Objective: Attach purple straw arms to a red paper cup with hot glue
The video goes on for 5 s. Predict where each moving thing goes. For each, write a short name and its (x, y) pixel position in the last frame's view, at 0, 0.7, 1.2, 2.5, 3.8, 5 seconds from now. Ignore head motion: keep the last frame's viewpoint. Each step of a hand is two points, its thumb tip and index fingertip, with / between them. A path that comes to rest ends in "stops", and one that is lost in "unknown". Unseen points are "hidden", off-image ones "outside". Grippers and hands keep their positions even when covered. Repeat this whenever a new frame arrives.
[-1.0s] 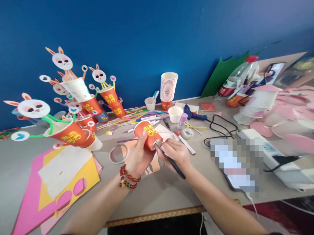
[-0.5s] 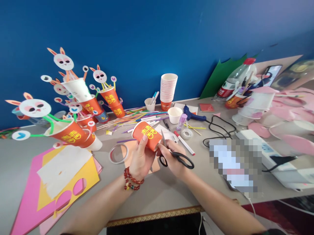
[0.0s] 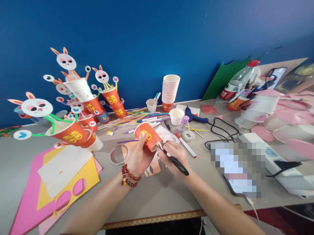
left hand: (146, 132)/(153, 133) (148, 135)/(154, 131) (147, 139)/(154, 132) (145, 132)/(153, 132) (148, 136)/(157, 131) (146, 136)/(153, 132)
right hand: (159, 148)/(165, 158) (160, 149)/(164, 159) (161, 148)/(159, 156) (161, 149)/(166, 158) (165, 144)/(161, 152) (159, 150)/(161, 159)

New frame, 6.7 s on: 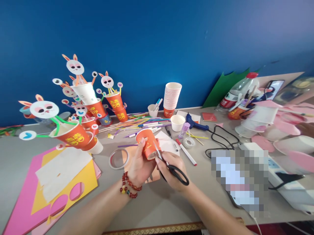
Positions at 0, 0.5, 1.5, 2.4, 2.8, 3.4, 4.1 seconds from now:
red paper cup: (149, 144) (150, 142) (145, 141) (145, 143) (145, 144) (145, 143) (141, 148)
black-handled scissors: (167, 165) (169, 159) (167, 161) (167, 160) (168, 166) (180, 157) (172, 153)
left hand: (146, 138)/(155, 140) (148, 140)/(153, 140) (142, 137)/(150, 133) (146, 138)/(157, 141) (146, 137)/(153, 142) (138, 133)/(146, 134) (144, 147)/(140, 136)
right hand: (158, 159)/(155, 165) (162, 152)/(158, 158) (162, 152)/(155, 166) (159, 152)/(151, 162) (157, 158)/(154, 169) (172, 148)/(164, 156) (164, 148)/(158, 149)

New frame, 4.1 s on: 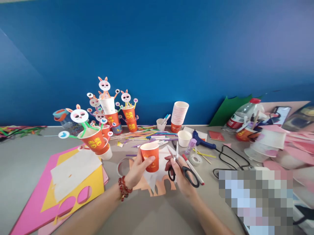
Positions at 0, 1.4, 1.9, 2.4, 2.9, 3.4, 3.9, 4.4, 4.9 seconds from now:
red paper cup: (151, 157) (149, 168) (152, 164) (153, 170) (153, 168) (151, 169) (153, 175) (155, 171) (151, 165)
black-handled scissors: (180, 166) (174, 169) (176, 167) (176, 170) (175, 169) (175, 168) (175, 172) (177, 173) (172, 185)
left hand: (153, 156)/(150, 146) (146, 160)/(153, 156) (146, 157)/(157, 161) (152, 170)/(154, 156) (153, 174)/(153, 155) (155, 175)/(150, 153) (148, 176)/(155, 157) (152, 170)/(153, 170) (147, 163)/(148, 166)
right hand: (172, 159)/(166, 160) (163, 165)/(160, 157) (162, 165)/(160, 162) (162, 166)/(160, 158) (163, 167)/(160, 157) (163, 165)/(160, 156) (162, 169)/(160, 166) (166, 168)/(162, 164) (163, 177)/(159, 182)

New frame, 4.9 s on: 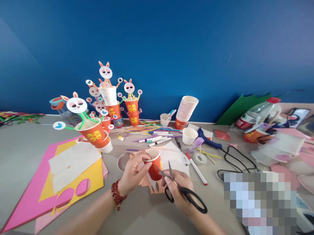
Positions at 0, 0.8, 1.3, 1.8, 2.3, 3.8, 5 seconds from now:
red paper cup: (154, 164) (157, 163) (156, 162) (157, 161) (156, 161) (149, 158) (148, 161)
left hand: (149, 161)/(150, 164) (153, 164)/(155, 164) (154, 165)/(156, 166) (154, 165)/(156, 166) (155, 165)/(156, 167) (152, 167)/(158, 169) (151, 169)/(157, 171)

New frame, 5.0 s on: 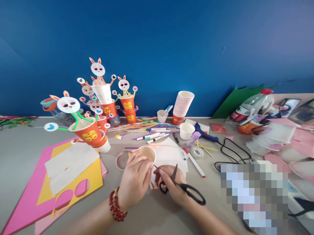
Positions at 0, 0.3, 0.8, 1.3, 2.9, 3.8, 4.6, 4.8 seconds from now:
red paper cup: (146, 158) (146, 157) (147, 155) (149, 160) stops
black-handled scissors: (175, 183) (175, 178) (175, 176) (177, 190) hidden (177, 190) (176, 191) (175, 182)
left hand: (149, 166)/(155, 167) (150, 164)/(155, 165) (150, 165)/(157, 164) (150, 164)/(154, 166) (153, 163)/(156, 159) (153, 165)/(158, 163) stops
right hand: (159, 169)/(157, 180) (160, 165)/(155, 176) (161, 164)/(155, 174) (160, 172)/(158, 179) unknown

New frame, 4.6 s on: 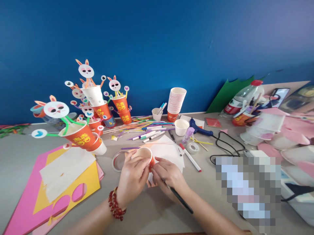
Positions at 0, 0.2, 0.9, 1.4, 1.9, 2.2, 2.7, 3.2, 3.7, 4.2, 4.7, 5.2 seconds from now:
red paper cup: (145, 159) (145, 158) (146, 159) (147, 158) (148, 157) (151, 155) (152, 154) (153, 153) (160, 152) (160, 150) (157, 148) (156, 147)
black-handled scissors: (170, 187) (170, 179) (170, 177) (171, 185) (172, 180) (172, 182) (171, 176) (172, 183) (172, 179) (170, 177) (171, 180) (171, 175)
right hand: (154, 170)/(154, 179) (153, 166)/(152, 176) (155, 164)/(152, 176) (155, 168)/(153, 177) (156, 165)/(156, 177) (157, 166)/(156, 172) (157, 163)/(152, 175) (156, 167)/(158, 175) (156, 164)/(156, 176) stops

